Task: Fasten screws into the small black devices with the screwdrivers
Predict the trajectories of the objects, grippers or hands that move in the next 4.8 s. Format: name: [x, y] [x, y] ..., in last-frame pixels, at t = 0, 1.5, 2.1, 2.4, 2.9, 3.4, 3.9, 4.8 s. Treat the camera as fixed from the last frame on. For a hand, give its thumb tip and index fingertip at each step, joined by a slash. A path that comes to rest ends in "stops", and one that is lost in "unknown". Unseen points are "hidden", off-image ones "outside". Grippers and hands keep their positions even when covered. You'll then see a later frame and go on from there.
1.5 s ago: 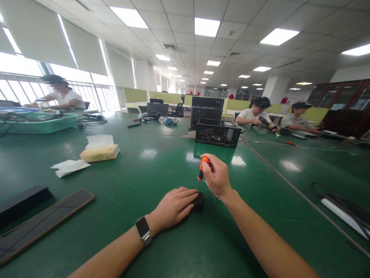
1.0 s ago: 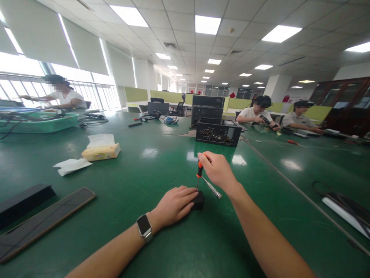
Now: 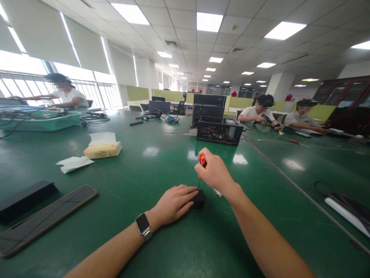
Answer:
left hand: [192, 204]/[200, 194] [193, 203]/[199, 194] [192, 204]/[198, 194] [192, 204]/[199, 193] [193, 205]/[200, 194] [192, 205]/[200, 194] [193, 204]/[200, 194] [188, 205]/[196, 201]
right hand: [200, 165]/[198, 162] [206, 164]/[208, 165] [207, 163]/[209, 165] [205, 165]/[207, 164] [207, 164]/[209, 164] [206, 161]/[207, 161] [205, 162]/[208, 163] [209, 163]/[211, 166]

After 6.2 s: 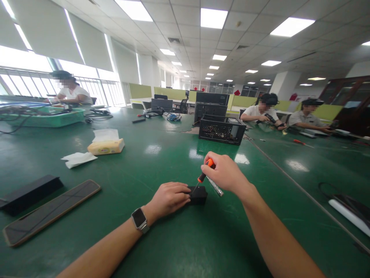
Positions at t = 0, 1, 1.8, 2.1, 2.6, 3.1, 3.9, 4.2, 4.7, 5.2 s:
orange and black screwdriver: [205, 172] [201, 173] [202, 173] [202, 173] [202, 172] [201, 172] [201, 174] [214, 175] [220, 189] [224, 199]
left hand: [188, 200]/[189, 199] [189, 199]/[189, 199] [189, 199]/[190, 199] [189, 199]/[190, 199] [189, 199]/[191, 198] [190, 199]/[191, 197] [190, 199]/[192, 197] [190, 199]/[194, 193] [189, 198]/[193, 189] [188, 198]/[191, 190]
right hand: [205, 166]/[208, 169] [200, 174]/[202, 172] [200, 169]/[200, 169] [201, 170]/[201, 168] [201, 172]/[200, 168] [193, 166]/[199, 171] [200, 173]/[199, 171] [208, 160]/[212, 167] [196, 183]/[201, 177] [211, 180]/[211, 181]

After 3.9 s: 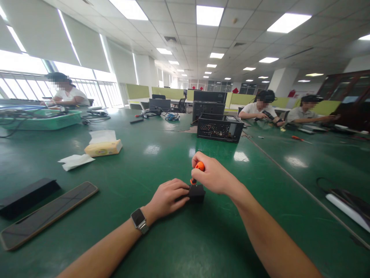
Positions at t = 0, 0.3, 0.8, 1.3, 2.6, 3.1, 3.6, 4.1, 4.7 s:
orange and black screwdriver: [197, 172] [210, 173] [218, 187] [222, 197] hidden hidden [219, 197] [219, 197] hidden
clear-handled tester screwdriver: [213, 185] [213, 185] hidden hidden [201, 196] [218, 188] [222, 180] [218, 183] [216, 185]
small black rectangular device: [193, 194] [193, 194] [190, 194] [188, 194] [194, 192] [192, 195] [190, 195] [188, 200] [187, 198]
left hand: [188, 198]/[190, 195] [187, 198]/[192, 192] [187, 197]/[191, 188] [185, 197]/[189, 189] [189, 195]/[189, 199] [190, 194]/[194, 194] [189, 201]/[199, 194] [190, 205]/[197, 199] [192, 202]/[196, 189]
right hand: [196, 172]/[196, 170] [204, 159]/[209, 165] [195, 181]/[199, 175] [209, 178]/[209, 179] [198, 198]/[200, 199] [205, 187]/[209, 187] [211, 179]/[217, 184] [207, 182]/[214, 186] [203, 184]/[209, 189]

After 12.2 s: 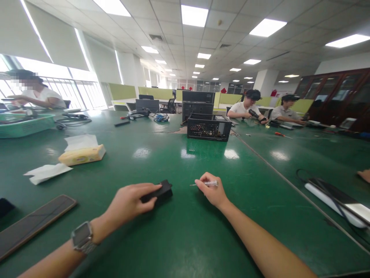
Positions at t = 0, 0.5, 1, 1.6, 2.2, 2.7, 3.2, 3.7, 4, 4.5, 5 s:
orange and black screwdriver: hidden [202, 187] [204, 185] [206, 183] [208, 181] [209, 185] [217, 179] [205, 169] stops
clear-handled tester screwdriver: [207, 184] [208, 175] [204, 177] [205, 173] [212, 187] stops
small black rectangular device: [156, 193] [193, 201] [193, 201] [193, 202] [193, 202] [192, 202] [195, 203] stops
left hand: [154, 198]/[160, 187] [190, 206]/[197, 194] [192, 208]/[201, 193] [191, 209]/[197, 197] [191, 209]/[198, 197] [192, 209]/[198, 196] [196, 209]/[204, 196] [194, 207]/[202, 199] [193, 208]/[202, 198] [193, 208]/[201, 200] [194, 208]/[200, 202]
right hand: [197, 181]/[201, 187] [203, 174]/[200, 173] [199, 180]/[198, 174] [204, 185]/[203, 179] [206, 181]/[207, 184] [203, 183]/[205, 187] [212, 158]/[211, 165] [198, 154]/[202, 163] [200, 154]/[204, 164] stops

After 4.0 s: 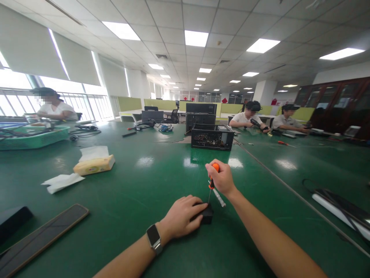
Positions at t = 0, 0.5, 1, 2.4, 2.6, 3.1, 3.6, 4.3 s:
right hand: [207, 165]/[211, 174] [209, 164]/[211, 173] [209, 164]/[212, 173] [207, 170]/[206, 170] [210, 172]/[210, 174] [212, 170]/[213, 173] [213, 171]/[215, 174] [209, 175]/[210, 175]

